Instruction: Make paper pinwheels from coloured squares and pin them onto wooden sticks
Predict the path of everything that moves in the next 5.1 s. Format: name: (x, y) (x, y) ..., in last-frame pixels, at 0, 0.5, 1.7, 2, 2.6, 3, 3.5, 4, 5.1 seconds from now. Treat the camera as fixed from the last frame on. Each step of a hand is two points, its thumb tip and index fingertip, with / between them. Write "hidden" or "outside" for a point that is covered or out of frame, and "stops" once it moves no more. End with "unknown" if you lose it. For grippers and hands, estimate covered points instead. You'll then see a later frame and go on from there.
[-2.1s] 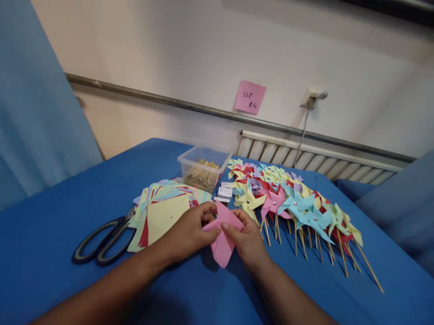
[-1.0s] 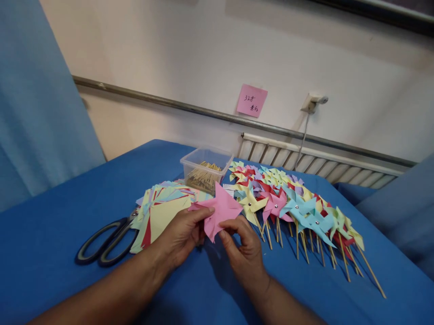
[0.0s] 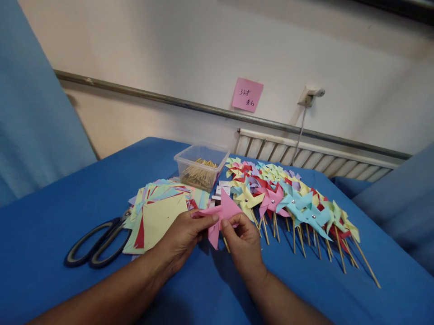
pink paper pinwheel: (221, 216) (220, 217) (220, 241) (223, 231) (224, 222) (210, 206) (217, 215) (220, 217) (223, 219)
left hand: (222, 217)/(222, 217) (222, 217)/(223, 215) (223, 237)/(220, 235) (224, 228)/(221, 223) (224, 220)/(224, 223) (207, 202)/(205, 211) (217, 214)/(213, 219) (222, 218)/(218, 221) (225, 223)/(222, 218)
right hand: (224, 220)/(226, 230) (224, 220)/(226, 230) (218, 233)/(221, 221) (221, 224)/(226, 217) (227, 216)/(232, 214) (230, 222)/(236, 204) (221, 223)/(222, 228) (223, 221)/(226, 229) (225, 223)/(230, 205)

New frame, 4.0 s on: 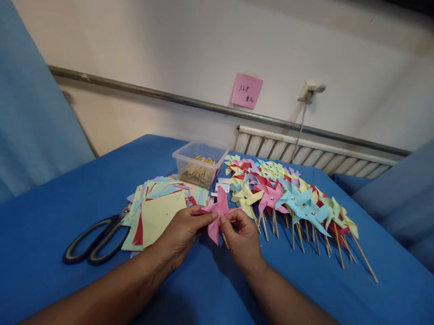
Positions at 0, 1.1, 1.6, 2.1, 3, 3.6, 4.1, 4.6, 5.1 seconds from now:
pink paper pinwheel: (219, 214) (221, 216) (221, 221) (200, 195) (201, 196) (201, 194) (200, 197) (209, 204) (213, 210)
left hand: (221, 215)/(217, 217) (223, 220)/(221, 215) (223, 220)/(216, 225) (202, 196)/(192, 196) (203, 197)/(194, 199) (202, 196)/(199, 194) (202, 197)/(198, 196) (207, 204)/(201, 210) (216, 210)/(207, 217)
right hand: (222, 218)/(225, 226) (223, 220)/(229, 202) (224, 222)/(229, 200) (223, 225)/(216, 222) (211, 221)/(207, 223) (209, 222)/(201, 218) (214, 225)/(206, 223) (224, 218)/(217, 217) (220, 217)/(216, 217)

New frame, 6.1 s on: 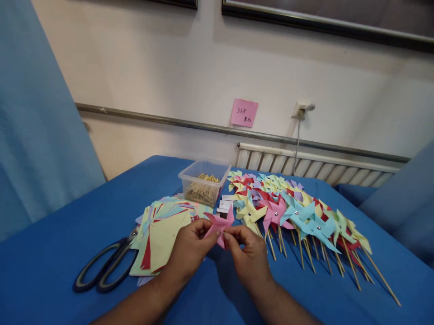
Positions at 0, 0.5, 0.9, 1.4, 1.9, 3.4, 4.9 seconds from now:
left hand: (223, 228)/(217, 236) (220, 234)/(222, 233) (218, 238)/(224, 237) (219, 237)/(226, 228) (217, 239)/(226, 230) (221, 238)/(226, 233) (226, 233)/(223, 238)
right hand: (227, 235)/(223, 235) (227, 236)/(223, 239) (225, 234)/(233, 217) (224, 236)/(222, 233) (226, 236)/(223, 236) (227, 236)/(224, 239) (225, 232)/(223, 227)

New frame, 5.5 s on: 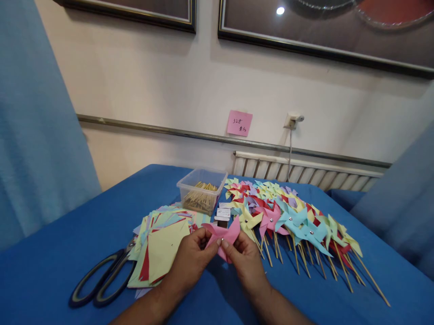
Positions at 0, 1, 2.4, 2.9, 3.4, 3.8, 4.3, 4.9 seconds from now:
pink paper pinwheel: (222, 238) (211, 238) hidden hidden (226, 250) (222, 236) (220, 237) (219, 238)
wooden stick: hidden hidden hidden hidden (222, 173) (249, 256) (238, 271) (237, 274)
left hand: (225, 238)/(218, 245) (217, 232)/(216, 246) unknown
right hand: (223, 240)/(221, 236) (225, 244)/(218, 246) unknown

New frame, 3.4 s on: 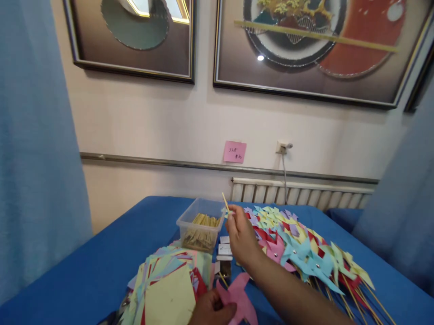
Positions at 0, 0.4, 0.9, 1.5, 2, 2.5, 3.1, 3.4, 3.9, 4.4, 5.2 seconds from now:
pink paper pinwheel: (237, 299) (234, 282) (231, 283) (230, 285) (230, 285) (232, 286) (233, 280) (237, 269) (246, 262) (238, 274) (229, 279)
wooden stick: (228, 209) (266, 307) outside outside outside outside (254, 319) (257, 312) (261, 315) outside outside
small metal pin: hidden hidden hidden hidden hidden hidden hidden hidden (245, 261) (236, 273) hidden
left hand: (240, 308)/(238, 303) (239, 280)/(236, 280) (236, 281)/(237, 285) (236, 285)/(235, 287) (236, 285)/(234, 291) (237, 287)/(234, 291) (239, 286)/(236, 287) (242, 288)/(239, 290) (239, 284)/(240, 285) (235, 276)/(232, 279) (233, 279)/(225, 293)
right hand: (229, 215)/(225, 209) (256, 281)/(248, 292) (245, 298)/(240, 312) (241, 307)/(242, 318) (241, 308)/(243, 316) (240, 305)/(243, 315) (241, 298)/(244, 307) (246, 290)/(244, 299) (252, 281)/(244, 290) (246, 291)/(238, 304) (238, 314)/(238, 312)

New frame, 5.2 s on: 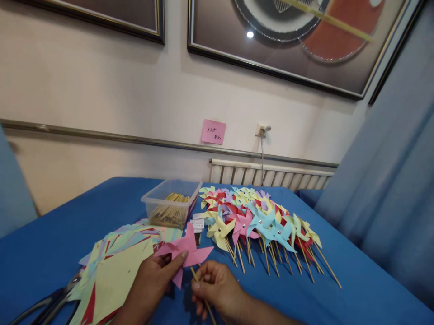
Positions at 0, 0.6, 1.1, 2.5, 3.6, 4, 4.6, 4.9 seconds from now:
pink paper pinwheel: (185, 253) (180, 246) (183, 246) (308, 229) (304, 231) stops
wooden stick: (203, 294) (202, 280) (198, 282) (322, 258) (319, 265) stops
right hand: (191, 283)/(195, 282) (195, 275)/(200, 277) (194, 286)/(197, 288) (317, 254)/(315, 261) (206, 256)/(202, 254) (202, 263)/(202, 258) (196, 268)/(197, 268) (196, 270)/(197, 272)

